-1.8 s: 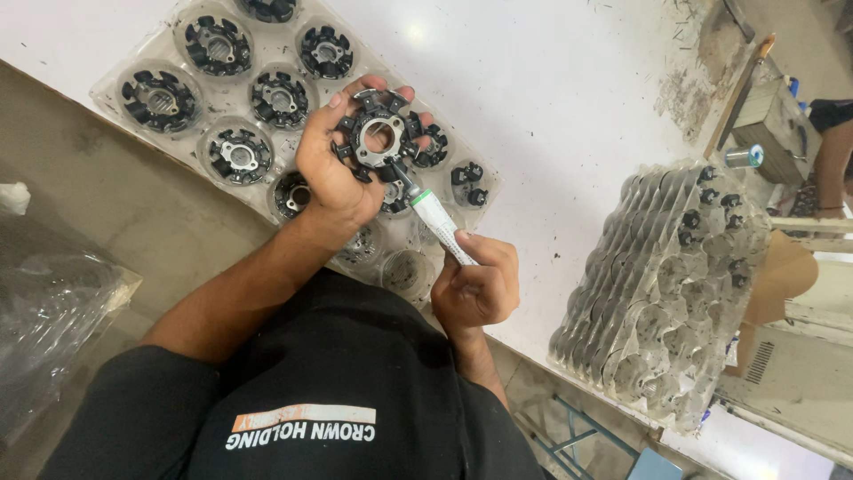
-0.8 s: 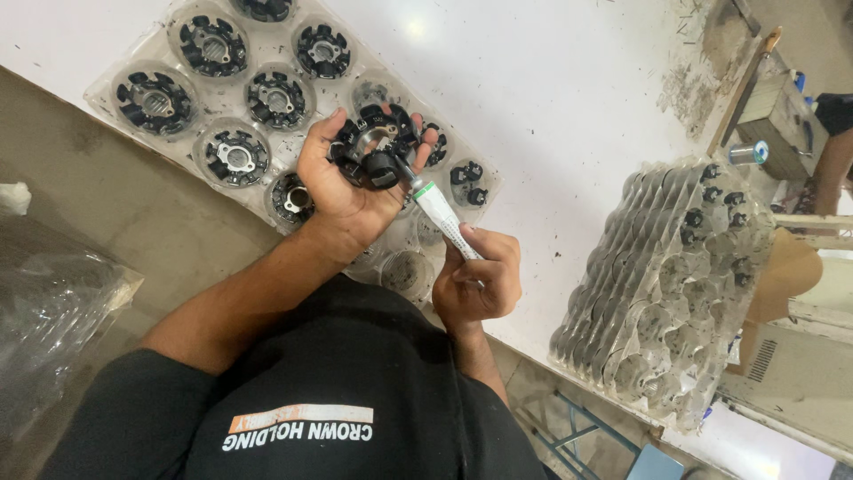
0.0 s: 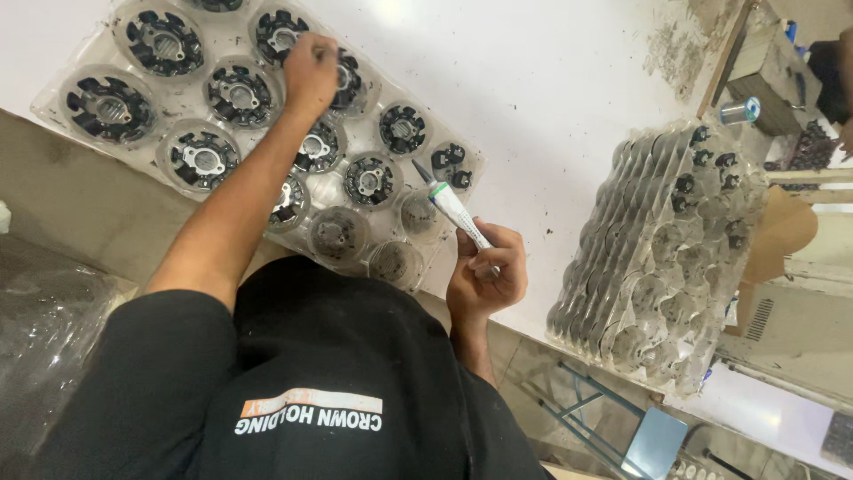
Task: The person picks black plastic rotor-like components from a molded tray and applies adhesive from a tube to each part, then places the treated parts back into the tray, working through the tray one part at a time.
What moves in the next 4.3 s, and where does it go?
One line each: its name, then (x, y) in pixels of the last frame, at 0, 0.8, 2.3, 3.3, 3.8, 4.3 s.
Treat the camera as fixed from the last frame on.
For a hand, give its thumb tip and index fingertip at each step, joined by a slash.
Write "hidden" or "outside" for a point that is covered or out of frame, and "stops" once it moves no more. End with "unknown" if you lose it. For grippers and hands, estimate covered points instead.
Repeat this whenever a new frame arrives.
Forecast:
adhesive tube: (456, 212) (421, 206) (415, 193) (418, 229) (413, 228) (421, 217)
black rotor with metal hub: (109, 108) (100, 110) (344, 140) (324, 165) (309, 157) (315, 159)
left hand: (341, 35)/(342, 38) (116, 133)/(103, 115) (293, 127)/(344, 80) (329, 144)/(363, 107) (281, 118)/(329, 83) (284, 120)/(337, 109)
right hand: (462, 229)/(478, 259) (433, 223)/(454, 245) (425, 218)/(450, 234) (431, 241)/(449, 282) (427, 242)/(446, 283) (434, 230)/(451, 273)

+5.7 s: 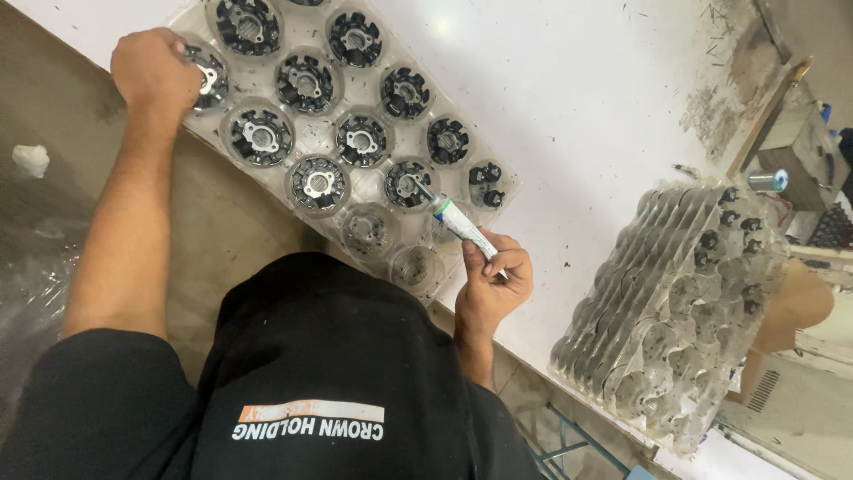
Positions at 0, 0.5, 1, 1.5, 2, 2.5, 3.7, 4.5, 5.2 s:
adhesive tube: (461, 225) (463, 229) (466, 189) (505, 188) (466, 195) (488, 208) (467, 238) (488, 243) (494, 245)
black rotor with metal hub: (247, 24) (259, 16) (403, 162) (474, 232) (446, 177) (429, 139) (443, 138) (248, 6) (250, 12)
left hand: (182, 37)/(190, 38) (291, 22)/outside (412, 181)/(385, 162) (473, 276)/(479, 227) (428, 151)/(446, 136) (392, 98)/(429, 80) (395, 109)/(437, 90) outside (299, 6)/outside
right hand: (469, 245)/(488, 269) (471, 246)/(492, 264) (478, 209)/(490, 222) (513, 214)/(516, 228) (467, 216)/(483, 233) (487, 234)/(510, 256) (475, 251)/(488, 294) (494, 263)/(506, 291) (501, 266)/(511, 293)

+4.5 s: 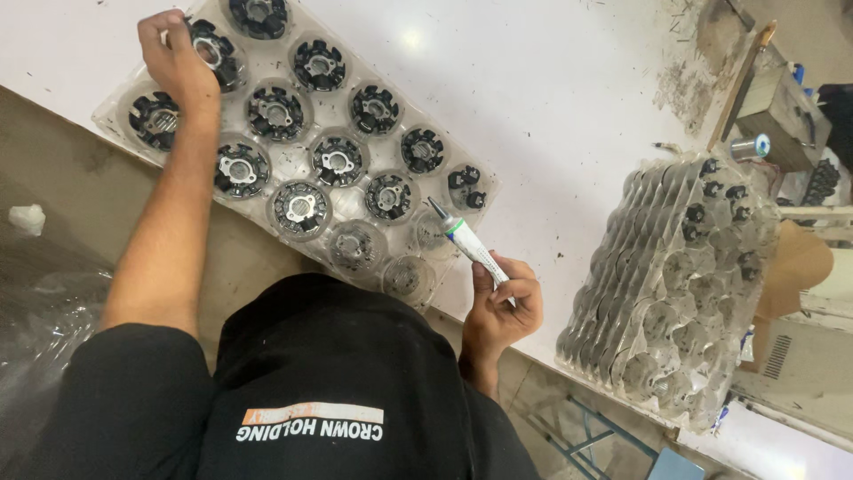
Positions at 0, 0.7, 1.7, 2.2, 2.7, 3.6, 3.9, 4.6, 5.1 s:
adhesive tube: (472, 247) (478, 248) (460, 219) (459, 235) (450, 246) (456, 244) (471, 243) (451, 247) (479, 250)
black rotor with metal hub: (259, 13) (259, 8) (322, 91) (393, 157) (391, 156) (380, 149) (390, 168) (386, 176) (304, 101)
left hand: outside (266, 42)/(244, 15) (305, 109)/(320, 52) (355, 146)/(393, 120) (355, 146)/(390, 125) (333, 120)/(373, 102) (352, 135)/(398, 138) (343, 134)/(402, 139) (260, 71)/(299, 69)
right hand: (481, 265)/(495, 291) (487, 267)/(501, 293) (468, 239)/(491, 251) (466, 253)/(488, 286) (456, 262)/(477, 299) (468, 260)/(488, 287) (480, 259)/(495, 292) (460, 262)/(477, 300) (486, 269)/(500, 299)

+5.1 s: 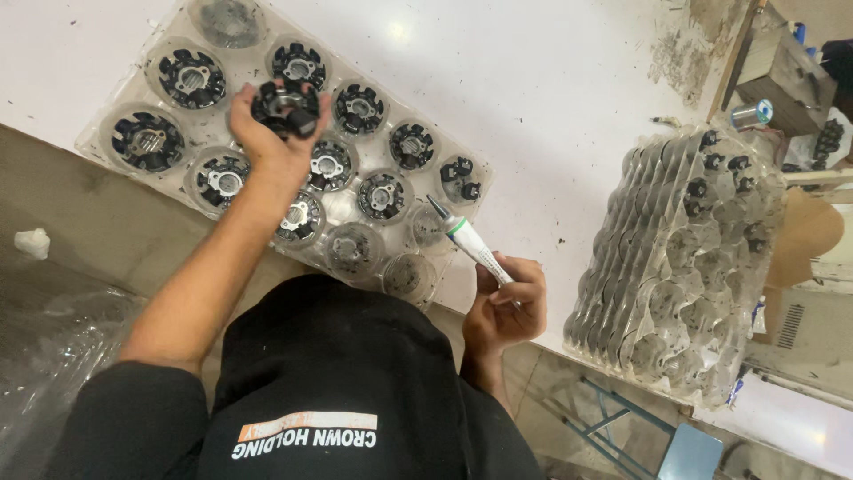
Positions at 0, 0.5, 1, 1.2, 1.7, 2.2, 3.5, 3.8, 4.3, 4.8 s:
adhesive tube: (473, 245) (489, 255) (495, 265) (487, 263) (484, 254) (483, 254) (400, 161) (446, 250) (471, 361) (482, 445)
black rotor with metal hub: (147, 140) (147, 140) (147, 140) (147, 140) (148, 158) (141, 173) hidden hidden hidden hidden
black rotor with metal hub: (192, 79) (192, 79) (192, 79) (192, 79) (194, 91) (187, 103) hidden hidden hidden hidden
black rotor with metal hub: (285, 108) (218, 19) (243, 22) (239, 25) (234, 60) (231, 74) hidden hidden hidden hidden
clear molded tray of rotors: (293, 151) (293, 151) (293, 151) (293, 151) (292, 171) (293, 179) (254, 124) (266, 128) (266, 128) hidden
left hand: (238, 81)/(277, 75) outside outside (242, 58)/(247, 31) (197, 220)/(120, 197) (204, 230)/(187, 216) (216, 167)/(165, 149) (305, 171)/(302, 154) (409, 219)/(417, 217) (465, 306)/(471, 303)
right hand: (482, 264)/(499, 293) (503, 273)/(515, 290) (492, 277)/(499, 252) (479, 267)/(484, 245) (473, 243)/(475, 238) (474, 244)/(475, 241) (379, 153)/(383, 150) (430, 238)/(436, 238) (468, 340)/(473, 344) (485, 425)/(481, 432)

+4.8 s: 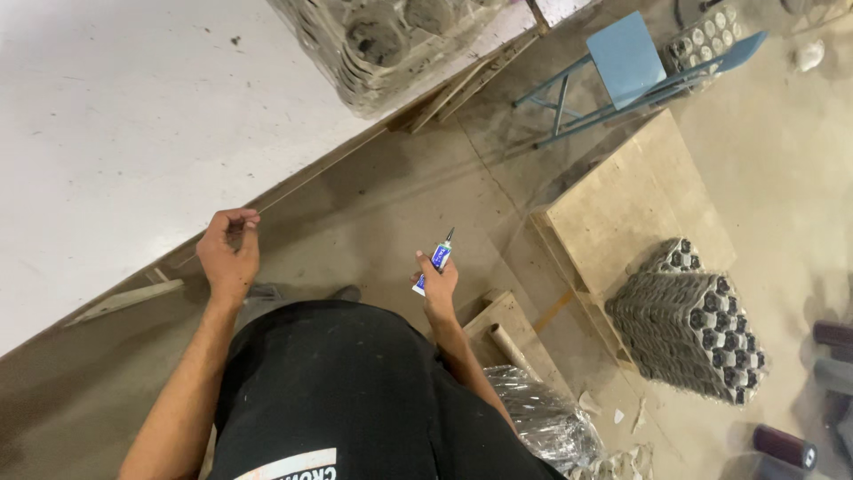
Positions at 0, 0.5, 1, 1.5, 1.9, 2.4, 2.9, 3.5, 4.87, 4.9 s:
adhesive tube: (435, 264) (478, 279) (533, 232) (589, 167) (624, 82) (656, 25) outside (666, 8) outside outside
left hand: (249, 215)/(250, 207) (375, 187)/(380, 180) (473, 151)/(479, 145) (520, 116)/(522, 110) (539, 69)/(537, 61) (569, 20)/(569, 11) outside outside outside outside
right hand: (419, 251)/(426, 258) (466, 266)/(468, 274) (523, 219)/(524, 228) (578, 156)/(580, 164) (612, 73)/(614, 80) (647, 13)/(643, 18) outside (655, 5)/(651, 14) outside outside

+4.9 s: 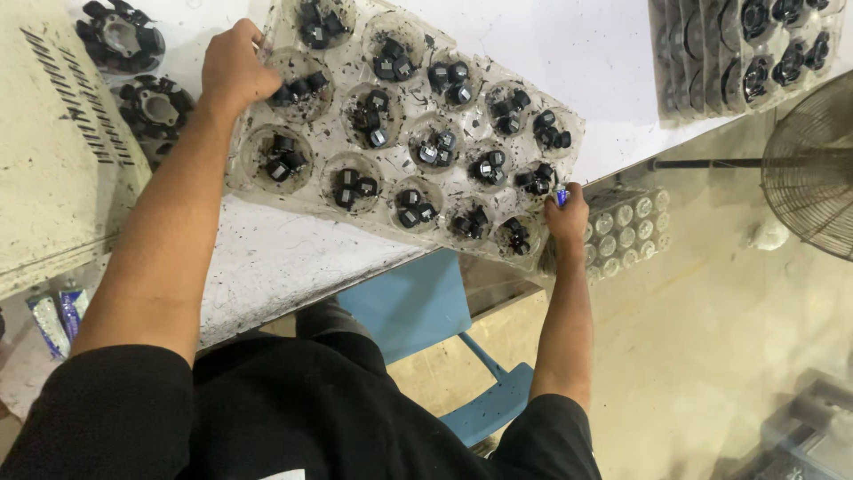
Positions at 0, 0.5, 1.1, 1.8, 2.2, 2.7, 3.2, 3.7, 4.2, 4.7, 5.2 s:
adhesive tube: (562, 197) (593, 201) (592, 313) (571, 336) (400, 298) outside hidden hidden outside outside outside
clear molded tray of small black parts: (407, 136) (425, 170) (406, 320) outside outside outside outside outside outside outside outside
left hand: (278, 67)/(264, 32) (285, 93)/(275, 62) (262, 224)/(259, 177) outside outside outside outside outside outside outside outside
right hand: (550, 197)/(565, 187) (584, 208)/(601, 190) (582, 317)/(596, 298) (550, 348)/(573, 322) (383, 316)/(376, 274) outside unknown

